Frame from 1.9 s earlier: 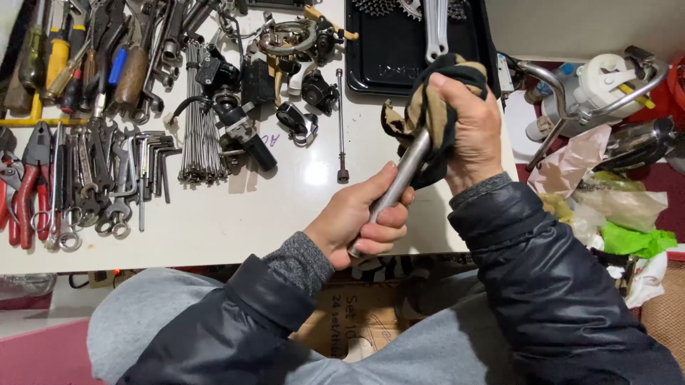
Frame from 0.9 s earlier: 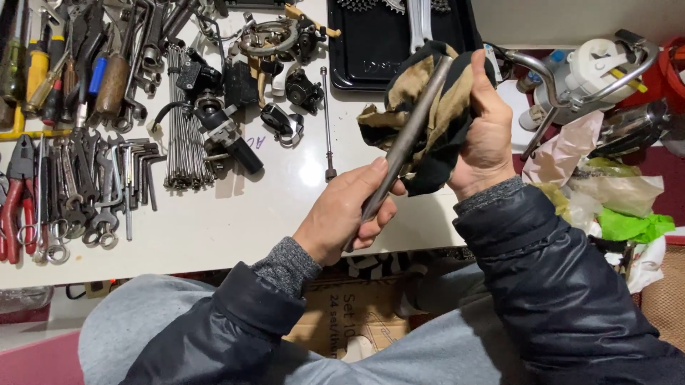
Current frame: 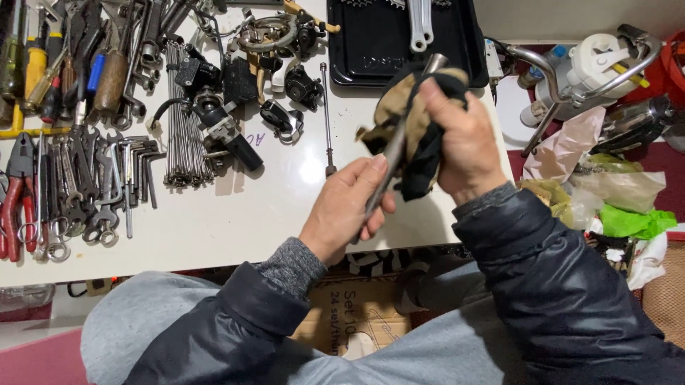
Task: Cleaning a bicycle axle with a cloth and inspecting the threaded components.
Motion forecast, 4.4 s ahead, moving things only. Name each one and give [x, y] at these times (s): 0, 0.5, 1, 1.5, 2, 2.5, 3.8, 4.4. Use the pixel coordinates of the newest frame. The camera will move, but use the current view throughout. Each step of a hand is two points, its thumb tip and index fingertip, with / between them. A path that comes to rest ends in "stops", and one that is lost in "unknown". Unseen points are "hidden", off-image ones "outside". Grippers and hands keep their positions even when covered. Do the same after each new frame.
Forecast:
gray metal tube: [395, 150] [384, 136] [387, 150] [391, 161] [396, 157] [387, 139] [392, 160] [408, 156]
black and tan cloth: [415, 128] [390, 148] [407, 136] [414, 130] [415, 123] [395, 138] [406, 141] [446, 110]
left hand: [378, 158]/[395, 180] [372, 155]/[378, 165] [390, 174]/[389, 176] [391, 179]/[388, 181] [391, 174]/[395, 192] [381, 153]/[382, 171] [383, 161]/[395, 180] [390, 166]/[409, 196]
right hand: [417, 74]/[412, 96] [383, 119]/[387, 132] [405, 103]/[405, 107] [423, 84]/[418, 102] [419, 70]/[418, 83] [387, 99]/[391, 119] [402, 94]/[390, 110] [479, 55]/[441, 64]

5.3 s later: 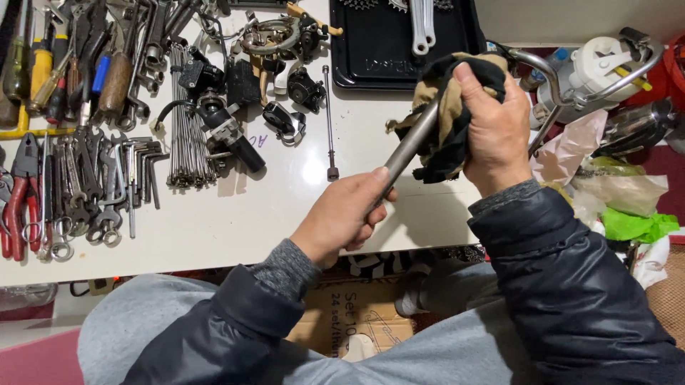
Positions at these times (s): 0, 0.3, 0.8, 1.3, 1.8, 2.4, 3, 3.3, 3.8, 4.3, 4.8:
gray metal tube: [398, 163] [387, 150] [402, 161] [398, 161] [403, 169] [394, 150] [408, 97] [379, 122] [374, 127] [342, 114] [293, 105]
black and tan cloth: [447, 115] [448, 123] [465, 103] [446, 115] [447, 114] [412, 133] [404, 124] [391, 151] [380, 163] [380, 145] [382, 188]
left hand: [384, 169]/[395, 201] [379, 176]/[358, 173] [381, 163]/[399, 198] [395, 181]/[388, 195] [384, 171]/[407, 203] [388, 165]/[390, 192] [375, 122]/[359, 96] [394, 134]/[376, 95] [379, 128]/[371, 100] [335, 88]/[337, 87] [277, 75]/[282, 77]
right hand: [461, 66]/[460, 64] [456, 73]/[458, 86] [505, 52]/[465, 53] [466, 71]/[467, 73] [476, 64]/[439, 71] [443, 93]/[410, 100] [382, 122]/[400, 94] [380, 144]/[381, 103] [364, 157]/[369, 134] [363, 158]/[375, 97] [370, 200]/[372, 173]

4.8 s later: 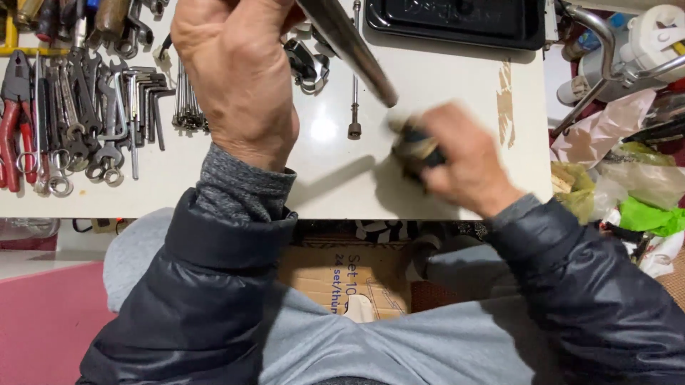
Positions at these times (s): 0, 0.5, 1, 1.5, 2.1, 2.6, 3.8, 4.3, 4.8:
gray metal tube: [337, 32] [328, 33] [318, 35] [293, 30] [288, 33] [306, 41] [324, 53] [332, 57] [339, 54]
black and tan cloth: [415, 150] [416, 112] [437, 145] [489, 90] [424, 73] [465, 129] [560, 60] [480, 129] [494, 112]
right hand: [400, 162]/[405, 133] [403, 108]/[413, 82] [455, 152]/[432, 134] [487, 73]/[494, 60] [419, 61]/[424, 47] [491, 117]/[499, 87] outside [487, 120]/[526, 73] [500, 105]/[499, 83]

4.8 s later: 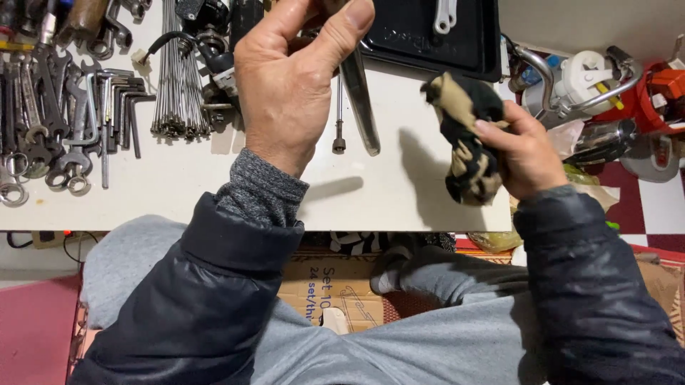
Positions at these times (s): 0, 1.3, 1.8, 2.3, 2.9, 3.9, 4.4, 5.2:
gray metal tube: [355, 80] [379, 143] [360, 112] [351, 110] [334, 101] [351, 93] [375, 100] [434, 112]
black and tan cloth: [469, 137] [375, 149] [405, 160] [407, 166] [383, 148] [436, 133] [467, 130] [506, 91]
left hand: [366, 9]/outside [340, 42]/[348, 104] outside/[321, 44] outside/[307, 59] outside/[273, 41] outside/[270, 37] [390, 64]/[365, 17] [420, 111]/[404, 133]
right hand: [474, 131]/[472, 111] [382, 167]/[381, 117] [401, 189]/[391, 143] [414, 174]/[405, 150] [417, 161]/[410, 111] [449, 113]/[429, 98] [476, 93]/[458, 87] [507, 83]/[510, 62]

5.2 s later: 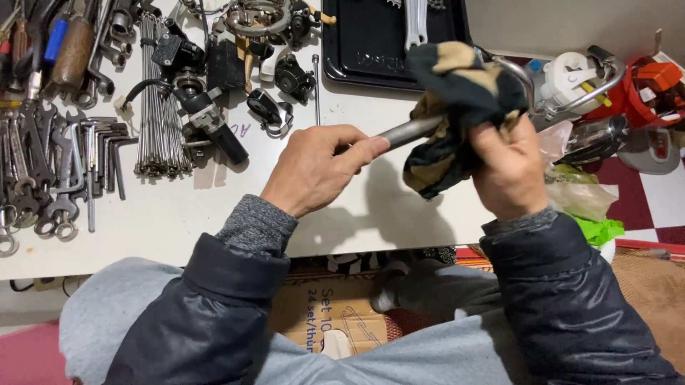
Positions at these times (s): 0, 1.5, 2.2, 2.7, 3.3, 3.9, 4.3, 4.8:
gray metal tube: [398, 136] [407, 153] [411, 157] [404, 165] [397, 185] [397, 175] [402, 189] [392, 183]
black and tan cloth: [462, 112] [455, 116] [461, 107] [466, 104] [463, 115] [467, 115] [447, 118] [450, 120]
left hand: [383, 137]/[374, 157] [395, 156]/[384, 192] [411, 165]/[408, 181] [405, 163]/[406, 175] [397, 166]/[412, 187] [402, 164]/[413, 179] [412, 170]/[422, 195] [398, 163]/[409, 183]
right hand: [463, 104]/[464, 84] [453, 99]/[446, 89] [464, 90]/[449, 72] [459, 94]/[457, 78] [489, 86]/[450, 85] [503, 81]/[475, 74] [456, 89]/[449, 85] [468, 98]/[443, 81]

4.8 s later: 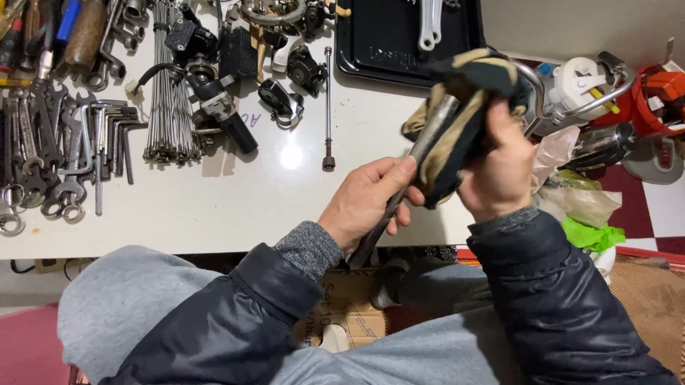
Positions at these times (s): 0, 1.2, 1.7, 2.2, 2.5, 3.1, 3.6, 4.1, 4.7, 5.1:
gray metal tube: [405, 180] [383, 141] [383, 153] [355, 124] [361, 121] [359, 111] [333, 107] [347, 115] [450, 30] [484, 26]
black and tan cloth: [467, 118] [419, 135] [404, 145] [388, 156] [401, 141] [472, 151] [405, 163] [430, 163] stops
left hand: [412, 159]/[421, 180] [396, 142]/[385, 128] [392, 139]/[390, 138] [369, 115]/[358, 129] [357, 99]/[357, 108] [319, 71]/[324, 90] [331, 74]/[321, 92] [354, 88]/[342, 102] [356, 92]/[336, 86] [321, 88]/[320, 87]
right hand: [487, 97]/[461, 79] [412, 149]/[397, 123] [380, 175]/[397, 133] [398, 201]/[398, 169] [405, 187]/[415, 159] [456, 151]/[456, 126] [411, 192]/[420, 142] [383, 191]/[371, 181] [452, 92]/[455, 92] [478, 59]/[492, 68]

